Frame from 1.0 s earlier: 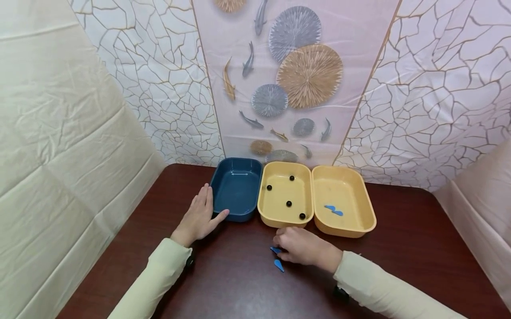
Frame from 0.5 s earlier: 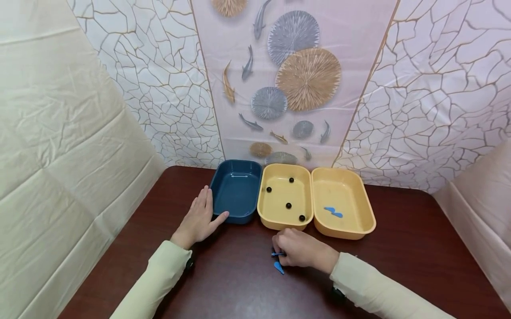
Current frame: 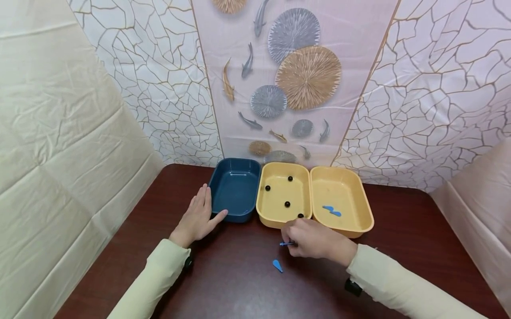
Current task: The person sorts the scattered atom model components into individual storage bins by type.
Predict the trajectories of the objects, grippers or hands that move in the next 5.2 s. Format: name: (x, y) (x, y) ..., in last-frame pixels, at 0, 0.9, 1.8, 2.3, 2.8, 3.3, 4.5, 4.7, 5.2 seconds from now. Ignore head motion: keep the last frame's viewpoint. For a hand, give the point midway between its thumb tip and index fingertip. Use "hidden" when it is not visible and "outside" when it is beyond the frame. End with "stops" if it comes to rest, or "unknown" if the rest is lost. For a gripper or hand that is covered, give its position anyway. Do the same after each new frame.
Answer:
blue teardrop-shaped model piece: (286, 244) (329, 209) (336, 210) stops
blue teardrop-shaped model piece: (277, 265) (277, 265) (277, 265) (277, 265) (277, 265) (277, 265) (283, 263) (290, 259) (313, 245)
right hand: (295, 244) (336, 212) (345, 207) (342, 207) (323, 221) (301, 243) (291, 263) (298, 259) (321, 247)

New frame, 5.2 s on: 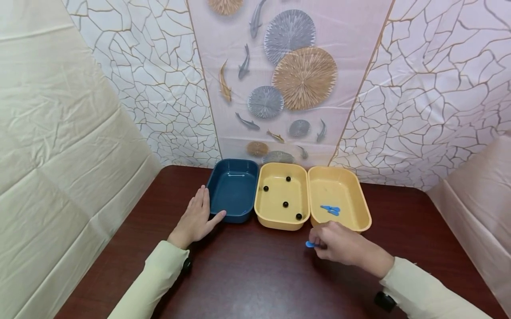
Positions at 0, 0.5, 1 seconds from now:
blue teardrop-shaped model piece: (311, 245) (328, 225) (333, 208)
right hand: (319, 246) (335, 227) (340, 211)

